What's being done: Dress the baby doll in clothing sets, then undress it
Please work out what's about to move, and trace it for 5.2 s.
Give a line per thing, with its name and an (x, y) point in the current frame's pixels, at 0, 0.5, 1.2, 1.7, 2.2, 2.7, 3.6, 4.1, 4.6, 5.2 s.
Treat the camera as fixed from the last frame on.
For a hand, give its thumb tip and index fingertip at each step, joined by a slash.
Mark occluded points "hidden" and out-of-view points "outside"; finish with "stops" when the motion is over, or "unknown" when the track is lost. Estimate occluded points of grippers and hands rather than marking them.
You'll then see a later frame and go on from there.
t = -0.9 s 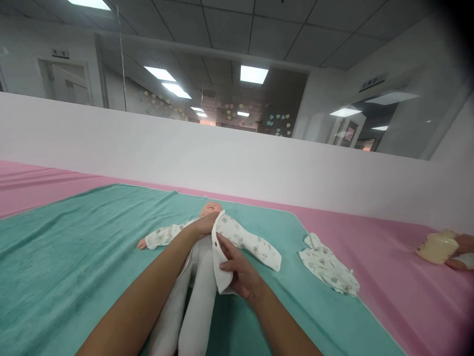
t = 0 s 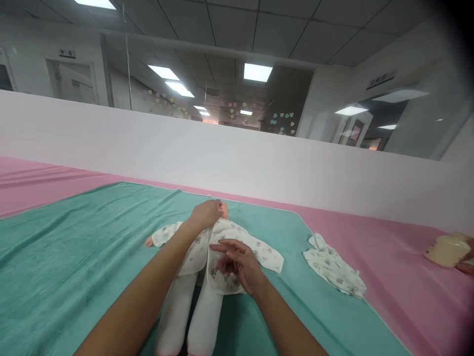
baby doll: (205, 252) (205, 252) (205, 252) (205, 252) (205, 252) (205, 252) (199, 271) (211, 278) stops
white patterned baby shirt: (213, 241) (215, 245) (211, 238) (207, 234) (206, 239) (207, 243) (207, 244) (211, 246) (212, 254) (217, 250)
left hand: (220, 212)/(221, 210) (218, 213)/(217, 213) (186, 282)/(200, 262) (186, 262)/(196, 261) (194, 275)/(198, 278) (187, 245)/(190, 245) (180, 241)/(168, 255) (169, 242)/(154, 254) (185, 246)/(185, 251) (196, 257)/(200, 247)
right hand: (227, 251)/(219, 244) (233, 246)/(228, 245) (207, 289)/(200, 274) (214, 269)/(211, 259) (212, 279)/(207, 278) (215, 274)/(210, 263) (207, 283)/(196, 283) (202, 293)/(195, 292) (252, 249)/(246, 250) (323, 259)/(328, 259)

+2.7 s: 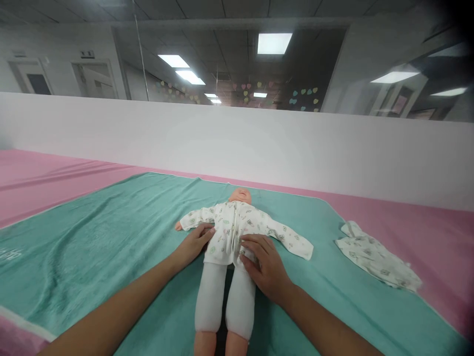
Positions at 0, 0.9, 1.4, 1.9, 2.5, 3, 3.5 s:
baby doll: (233, 249) (232, 254) (245, 262) stops
white patterned baby shirt: (234, 227) (236, 228) (238, 231) (242, 238) (246, 235) stops
white patterned baby pants: (376, 258) (376, 258) (376, 258) (376, 258) (377, 258) (371, 292) hidden
left hand: (215, 230)/(216, 229) (208, 225)/(198, 238) (198, 225)/(186, 237) (213, 230)/(213, 234) (226, 241)/(227, 231) (240, 259)/(236, 236) unknown
right hand: (246, 258)/(241, 247) (240, 266)/(229, 265) (236, 276)/(229, 274) (284, 235)/(277, 236) (364, 248)/(369, 249) (373, 285)/(360, 280) unknown

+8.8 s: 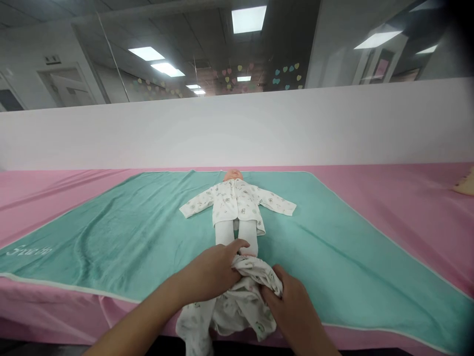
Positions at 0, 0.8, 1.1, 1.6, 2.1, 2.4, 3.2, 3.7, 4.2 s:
baby doll: (236, 216) (239, 212) (239, 210) (240, 209) (240, 210) (241, 211) (243, 209) stops
white patterned baby pants: (236, 299) (248, 285) (246, 277) (249, 285) (252, 290) (251, 291) (249, 282) (256, 283) (253, 279)
left hand: (242, 269)/(250, 246) (251, 254)/(260, 236) (248, 233)/(254, 232) (247, 265)/(259, 238) (262, 276)/(266, 234) (259, 268)/(264, 234) (258, 239)/(252, 215) (269, 248)/(262, 225) (247, 229)/(247, 211)
right hand: (264, 282)/(267, 288) (267, 270)/(252, 245) (263, 259)/(250, 239) (270, 264)/(265, 247) (270, 277)/(265, 243) (269, 278)/(261, 242) (265, 240)/(265, 238) (264, 223)/(257, 208) (270, 255)/(260, 227)

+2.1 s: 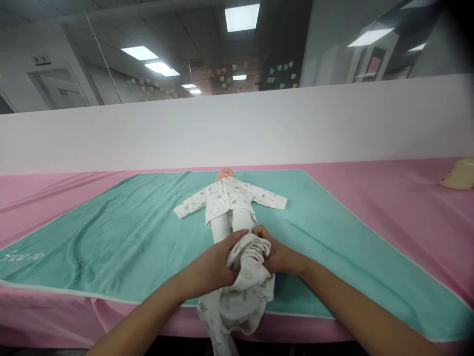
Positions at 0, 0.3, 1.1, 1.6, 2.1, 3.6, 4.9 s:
white patterned baby pants: (241, 287) (239, 288) (239, 280) (246, 280) (243, 277) (249, 278) (224, 257)
left hand: (250, 273)/(255, 232) (247, 265)/(253, 232) (247, 237)/(243, 214) (257, 245)/(252, 224) (238, 228)/(238, 210) (247, 249)/(245, 243) (204, 213)/(206, 206)
right hand: (258, 274)/(255, 242) (258, 275)/(252, 240) (255, 238)/(256, 236) (254, 222)/(248, 207) (259, 253)/(251, 226) unknown

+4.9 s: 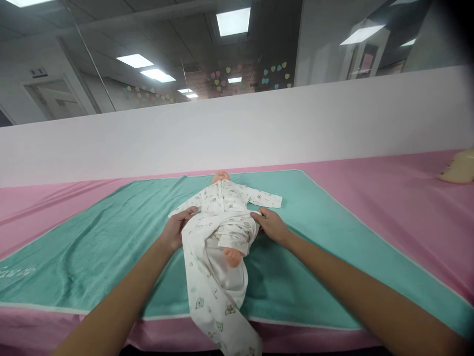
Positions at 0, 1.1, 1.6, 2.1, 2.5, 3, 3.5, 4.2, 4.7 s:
baby doll: (224, 212) (220, 209) (224, 209) (224, 211) (220, 209) (215, 208) (215, 206) (215, 206) (215, 211)
white patterned baby pants: (217, 265) (222, 264) (217, 262) (212, 257) (219, 247) (212, 244) (218, 242) (220, 239) (213, 244)
left hand: (196, 220)/(198, 212) (211, 225)/(217, 221) (206, 213)/(217, 215) (205, 213)/(218, 220) (208, 226)/(220, 222) (205, 218)/(218, 219) (205, 221)/(218, 216) (211, 225)/(221, 222) (198, 222)/(214, 217)
right hand: (252, 213)/(259, 222) (226, 204)/(228, 209) (218, 235)/(217, 238) (216, 245)/(211, 242) (212, 223)/(204, 221) (213, 228)/(203, 224) (212, 226)/(199, 222) (215, 221)/(203, 223) (213, 252)/(207, 243)

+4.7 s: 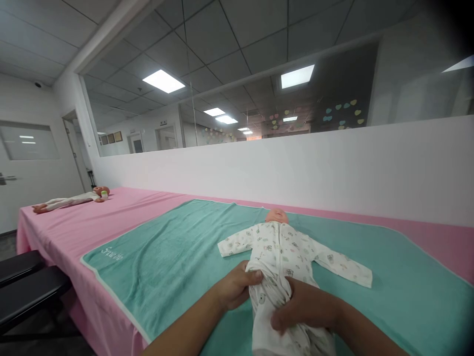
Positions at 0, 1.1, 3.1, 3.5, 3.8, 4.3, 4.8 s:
baby doll: (281, 265) (287, 270) (286, 288) (285, 288) (286, 291) (296, 293) (296, 290)
white patterned baby pants: (278, 316) (287, 322) outside outside outside outside outside
left hand: (262, 274)/(278, 273) (273, 274)/(277, 265) outside/(274, 327) outside/(285, 355) outside outside/(279, 354) outside

